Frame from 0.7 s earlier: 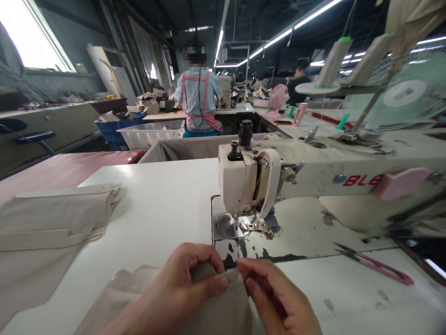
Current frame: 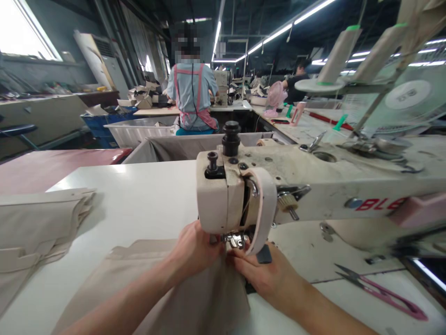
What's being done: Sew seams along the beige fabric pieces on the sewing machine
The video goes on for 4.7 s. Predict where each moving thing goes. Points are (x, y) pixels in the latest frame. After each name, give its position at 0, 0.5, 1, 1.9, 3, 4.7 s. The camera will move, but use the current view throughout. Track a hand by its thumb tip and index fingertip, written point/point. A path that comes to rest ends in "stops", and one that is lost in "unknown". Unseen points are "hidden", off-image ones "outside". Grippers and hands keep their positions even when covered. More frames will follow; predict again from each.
beige fabric piece: (167, 293) (168, 283) (158, 282) (158, 293) (157, 298) hidden
right hand: (234, 264)/(227, 272) (234, 258)/(223, 264) unknown

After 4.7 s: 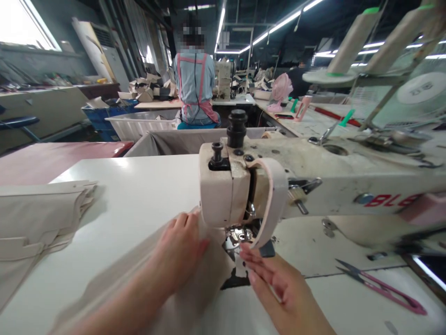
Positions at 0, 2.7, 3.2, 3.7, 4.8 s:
beige fabric piece: hidden (186, 220) (186, 204) (164, 278) (156, 262)
right hand: (249, 273)/(234, 252) (242, 291)/(230, 264) (248, 287)/(232, 266) (237, 304)/(222, 296) (241, 286)/(223, 254)

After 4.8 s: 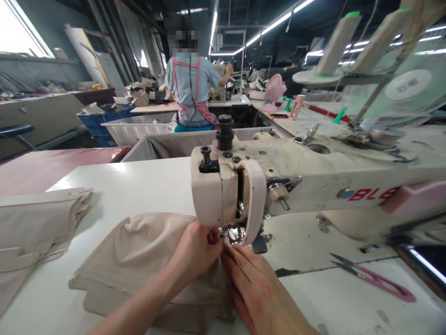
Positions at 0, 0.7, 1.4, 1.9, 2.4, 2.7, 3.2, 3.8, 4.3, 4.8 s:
beige fabric piece: (155, 265) (151, 255) (158, 243) (151, 253) (154, 237) (151, 239) (151, 240) (148, 242) (150, 240) (153, 239)
left hand: (215, 243)/(217, 247) (219, 229)/(223, 232) (217, 262)/(226, 262) (229, 272)/(230, 266) (227, 245)/(229, 250) (220, 243)/(226, 252) (225, 248)/(228, 253) (225, 245)/(226, 251) (221, 246)/(226, 251) (220, 243)/(227, 251)
right hand: (239, 285)/(220, 254) (235, 276)/(219, 263) (248, 284)/(232, 273) (246, 295)/(223, 274) (245, 283)/(224, 250) (243, 283)/(226, 253) (243, 283)/(225, 254) (246, 282)/(225, 255) (252, 282)/(228, 252) (253, 275)/(226, 245)

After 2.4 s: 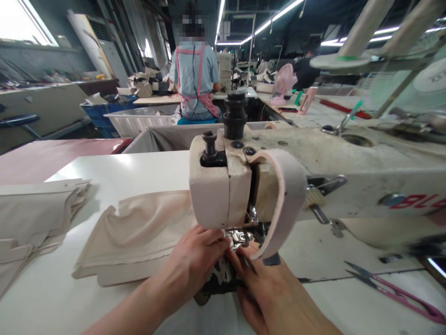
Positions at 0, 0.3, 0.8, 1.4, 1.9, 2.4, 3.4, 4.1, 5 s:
beige fabric piece: (150, 235) (147, 237) (147, 238) (144, 240) (146, 239) (148, 237) (148, 240) (144, 236) (148, 226)
left hand: (229, 248)/(232, 252) (222, 244)/(228, 254) (228, 251)/(231, 256) (228, 248)/(228, 253) (223, 248)/(229, 254) (222, 245)/(230, 254) (222, 242)/(229, 251) (226, 242)/(228, 249) (219, 230)/(222, 237)
right hand: (249, 290)/(226, 252) (247, 289)/(228, 255) (247, 289)/(227, 256) (249, 288)/(228, 257) (256, 288)/(230, 254) (257, 281)/(229, 247) (253, 279)/(230, 245) (258, 275)/(236, 257) (259, 273)/(238, 251)

